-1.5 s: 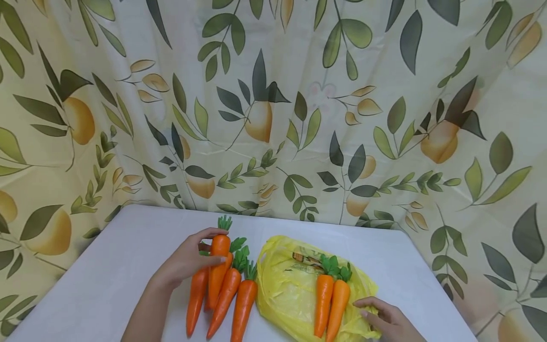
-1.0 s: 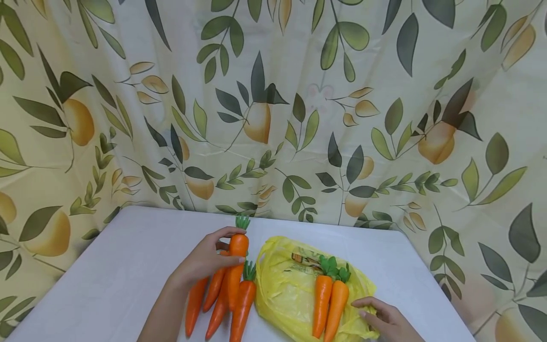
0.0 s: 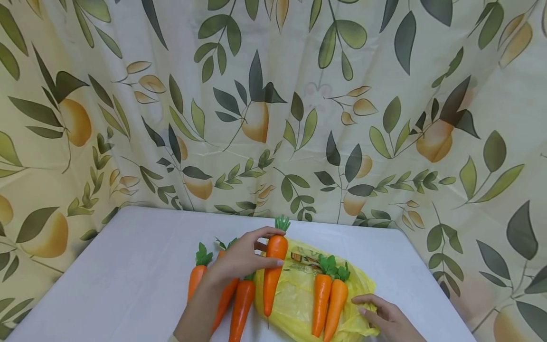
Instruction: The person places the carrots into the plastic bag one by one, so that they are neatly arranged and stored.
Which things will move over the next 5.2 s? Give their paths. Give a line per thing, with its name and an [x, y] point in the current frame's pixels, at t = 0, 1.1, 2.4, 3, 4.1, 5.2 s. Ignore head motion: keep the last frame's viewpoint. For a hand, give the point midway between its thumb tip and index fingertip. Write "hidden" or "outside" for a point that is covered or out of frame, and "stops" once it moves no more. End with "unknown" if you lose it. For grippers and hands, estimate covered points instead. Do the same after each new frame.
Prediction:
carrot with spiky green stalks: [273, 269] [297, 275] [306, 285] [305, 289] stops
left hand: [294, 248] [317, 255] [327, 268] [325, 272] [322, 272] [293, 258]

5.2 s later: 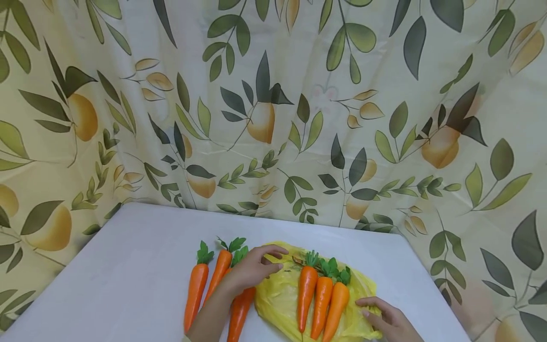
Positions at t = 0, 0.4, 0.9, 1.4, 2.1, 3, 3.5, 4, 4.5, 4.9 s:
left hand: [295, 260] [267, 254] [243, 251] [225, 253] [200, 258] [209, 270] [213, 273] [220, 275] [217, 268] [216, 261]

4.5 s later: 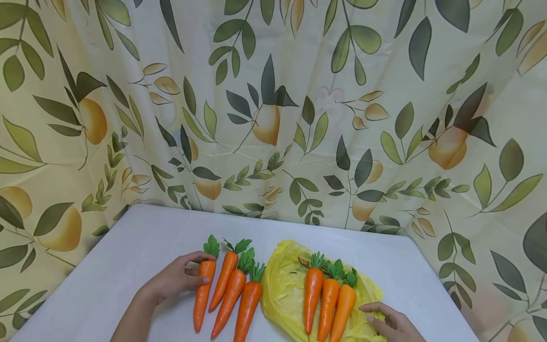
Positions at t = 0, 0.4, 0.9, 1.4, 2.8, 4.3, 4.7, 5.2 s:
carrot with broad green leaves: [203, 291] [202, 284] [209, 280] [223, 272] [266, 269] [306, 284] [309, 287] [303, 285]
left hand: [223, 269] [223, 262] [228, 259] [243, 250] [287, 247] [326, 262] [328, 265] [322, 265]

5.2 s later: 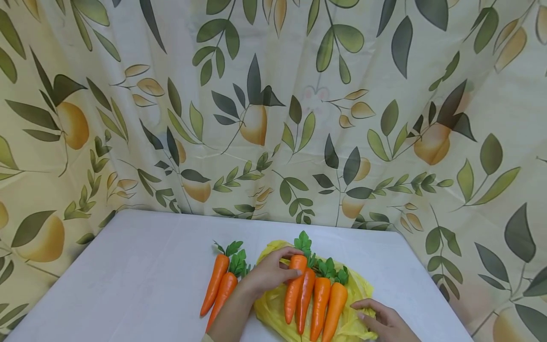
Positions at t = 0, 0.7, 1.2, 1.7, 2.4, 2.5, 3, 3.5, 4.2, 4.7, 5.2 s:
small carrot with green leaves: [215, 281] [215, 281] [215, 281] [215, 281] [215, 281] [215, 281] [215, 281] [215, 281] [215, 281] [200, 283] [192, 282]
left hand: [313, 263] [306, 267] [305, 272] [304, 273] [304, 272] [303, 274] [300, 276] [275, 267] [242, 261] [230, 262] [218, 264]

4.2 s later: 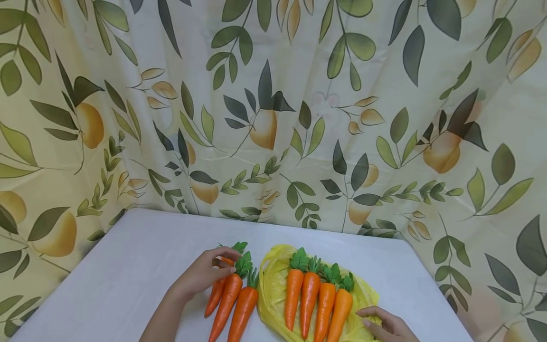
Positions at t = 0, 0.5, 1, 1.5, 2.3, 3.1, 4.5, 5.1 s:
small carrot with green leaves: [216, 290] [215, 283] [206, 281] [203, 282] [205, 285] [207, 283] [211, 275] [220, 272]
left hand: [248, 263] [236, 264] [225, 265] [219, 267] [224, 270] [224, 270] [227, 261] [237, 256]

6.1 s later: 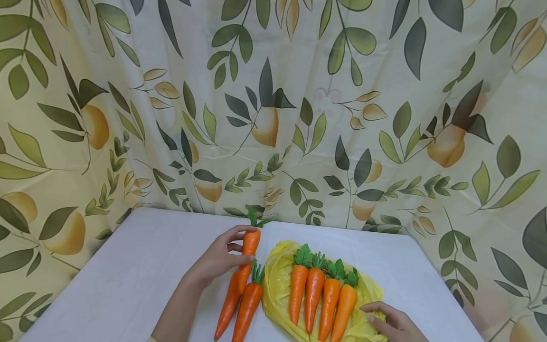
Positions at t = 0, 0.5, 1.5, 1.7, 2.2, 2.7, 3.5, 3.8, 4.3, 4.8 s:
small carrot with green leaves: [247, 256] [266, 259] [301, 274] [312, 282] [325, 290] [336, 301] [342, 307] [340, 309] stops
left hand: [266, 244] [284, 246] [321, 261] [330, 267] [344, 277] [356, 286] [360, 292] [358, 294] [356, 297] [358, 301]

